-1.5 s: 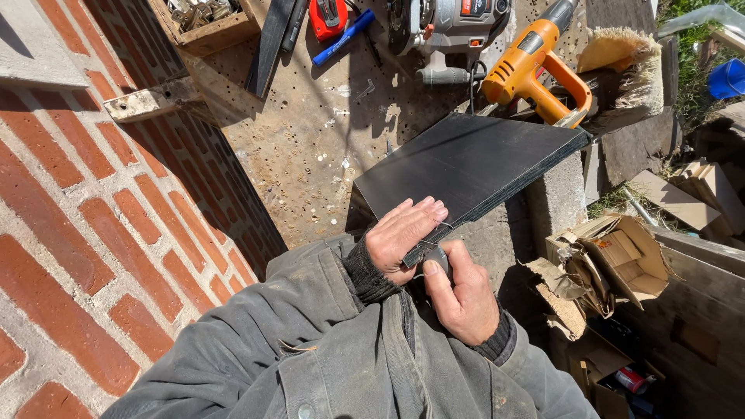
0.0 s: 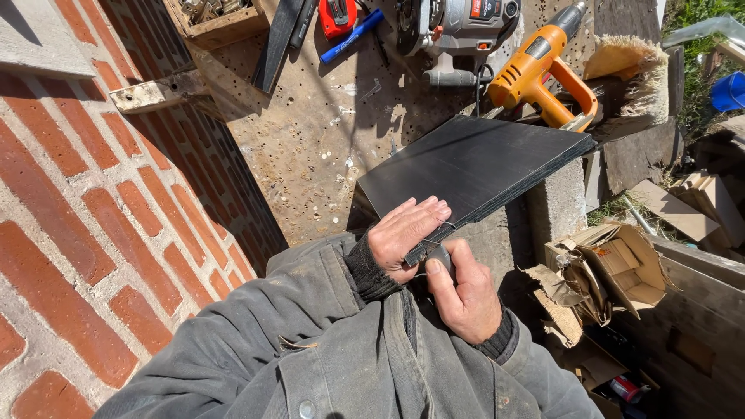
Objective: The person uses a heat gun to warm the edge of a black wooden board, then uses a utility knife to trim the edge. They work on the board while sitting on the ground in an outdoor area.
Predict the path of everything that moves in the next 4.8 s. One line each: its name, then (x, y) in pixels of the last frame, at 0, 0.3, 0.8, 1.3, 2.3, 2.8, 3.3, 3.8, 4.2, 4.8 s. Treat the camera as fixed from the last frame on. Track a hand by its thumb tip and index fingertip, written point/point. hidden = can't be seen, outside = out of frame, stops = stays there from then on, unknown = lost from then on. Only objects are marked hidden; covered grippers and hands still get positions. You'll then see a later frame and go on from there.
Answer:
black wooden board: (468, 177) (469, 173) (464, 171) (465, 172) (455, 175) (454, 170) (451, 171) (459, 177) (474, 180) (476, 175)
gray utility knife: (439, 257) (439, 256) (439, 250) (439, 255) (437, 253) (433, 253) (426, 261) (463, 287) (500, 272) (444, 303)
left hand: (430, 246)/(443, 207) (432, 248)/(442, 206) (430, 245)/(441, 204) (429, 242)/(439, 205) (431, 247)/(434, 207) (427, 248)/(433, 205) (430, 248)/(431, 205) (427, 243)/(436, 212) (447, 263)/(444, 214) (438, 241)/(439, 202)
right hand: (436, 257)/(438, 254) (433, 260)/(435, 255) (433, 257)/(436, 251) (434, 261)/(437, 255) (432, 257)/(437, 257) (427, 262)/(429, 258) (423, 264)/(425, 259) (432, 292)/(455, 277) (457, 269)/(506, 210) (417, 300)/(437, 240)

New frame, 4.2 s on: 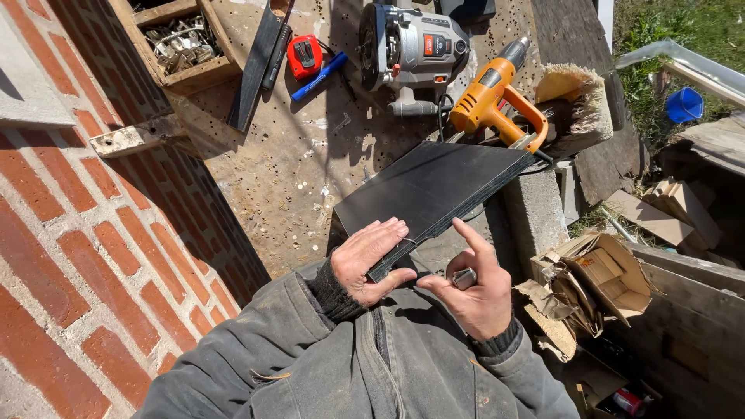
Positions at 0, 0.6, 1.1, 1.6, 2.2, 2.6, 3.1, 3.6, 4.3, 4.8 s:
gray utility knife: (462, 279) (410, 316) (424, 321) (445, 265) (443, 259) (435, 254) (436, 255) (438, 255) (432, 256) (427, 258)
left hand: (413, 276)/(404, 229) (404, 256)/(399, 219) (401, 252)/(397, 214) (404, 259)/(410, 228) (397, 259)/(411, 229) (398, 259)/(410, 229) (398, 259)/(410, 230) (395, 260)/(409, 229) (394, 262)/(406, 231) (390, 262)/(403, 231)
right hand: (422, 281)/(462, 220) (386, 315)/(398, 255) (393, 320)/(403, 287) (443, 265)/(430, 259) (441, 257)/(431, 261) (434, 257)/(425, 260) (433, 256)/(423, 261) (432, 257)/(423, 260) (429, 258)/(422, 262) (423, 260)/(416, 265)

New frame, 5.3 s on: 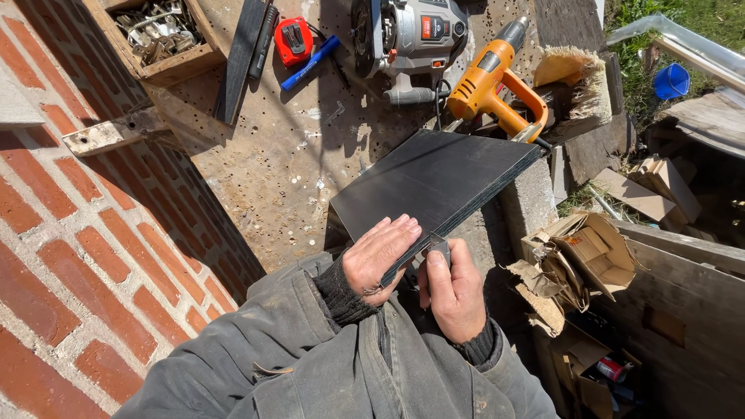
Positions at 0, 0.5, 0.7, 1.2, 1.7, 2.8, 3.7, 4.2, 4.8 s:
black wooden board: (431, 190) (427, 192) (426, 194) (427, 191) (424, 189) (446, 194) (461, 191) (478, 197) (477, 195)
gray utility knife: (439, 251) (441, 248) (438, 251) (432, 256) (412, 276) (487, 286) (437, 326) (456, 241) (444, 293)
left hand: (400, 261)/(415, 229) (399, 261)/(412, 228) (399, 260)/(412, 229) (399, 260)/(410, 228) (400, 264)/(406, 228) (402, 256)/(404, 219) (404, 249)/(409, 212) (417, 257)/(425, 223) (423, 263)/(424, 221)
right hand: (434, 254)/(428, 259) (433, 255)/(426, 259) (429, 256)/(425, 262) (425, 260)/(419, 265) (410, 276)/(408, 279) (447, 272)/(486, 236) (407, 321)/(420, 296) (454, 238)/(443, 224) (404, 296)/(437, 278)

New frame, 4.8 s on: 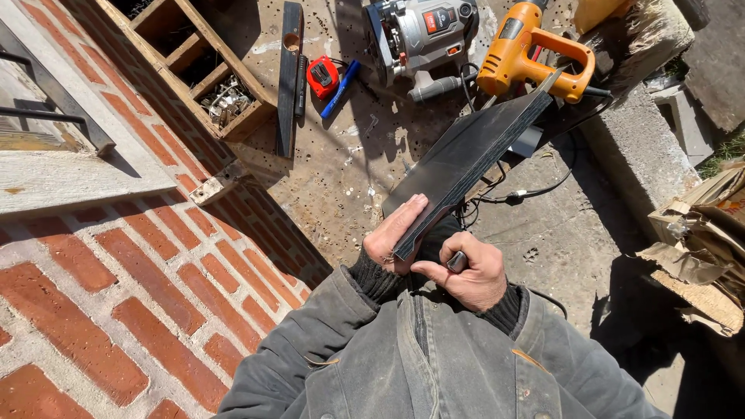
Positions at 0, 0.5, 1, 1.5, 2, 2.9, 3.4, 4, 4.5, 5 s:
black wooden board: (460, 164) (452, 164) (465, 165) (464, 163) (453, 158) (443, 161) (440, 165) (441, 165) (437, 164) (434, 163)
gray utility knife: (456, 262) (424, 316) (471, 232) (464, 224) (459, 221) (432, 237) (425, 250) (426, 251) (425, 247) (424, 239)
left hand: (428, 238)/(415, 200) (415, 228)/(415, 200) (424, 228)/(422, 197) (422, 226)/(424, 196) (419, 226)/(421, 196) (415, 233)/(415, 198) (414, 236)/(414, 198) (414, 238)/(413, 200) (409, 237)/(411, 199) (409, 239)/(408, 201)
right hand: (418, 271)/(446, 250) (405, 334)/(392, 292) (469, 227)/(459, 224) (459, 224)/(451, 227) (448, 222)/(442, 223) (425, 248)/(424, 248) (422, 253)/(420, 251) (421, 258)/(418, 251) (422, 256)/(419, 249) (418, 253)/(415, 242)

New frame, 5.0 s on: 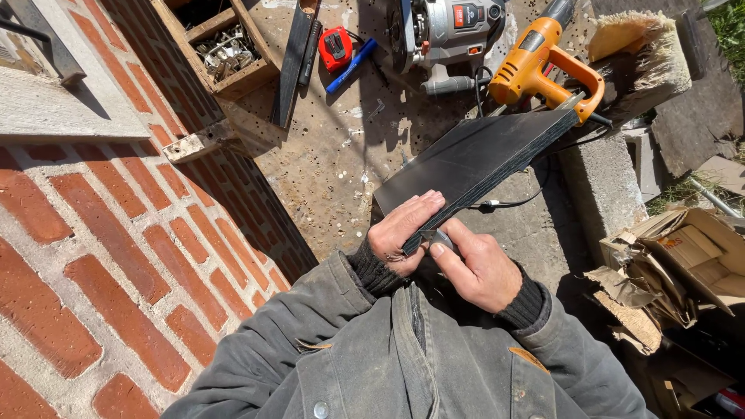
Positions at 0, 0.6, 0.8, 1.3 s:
gray utility knife: (442, 242) (446, 246) (440, 247) (429, 272)
right hand: (436, 255)/(431, 244) (439, 256)/(434, 245) (436, 255)/(431, 247) (430, 275)/(425, 262)

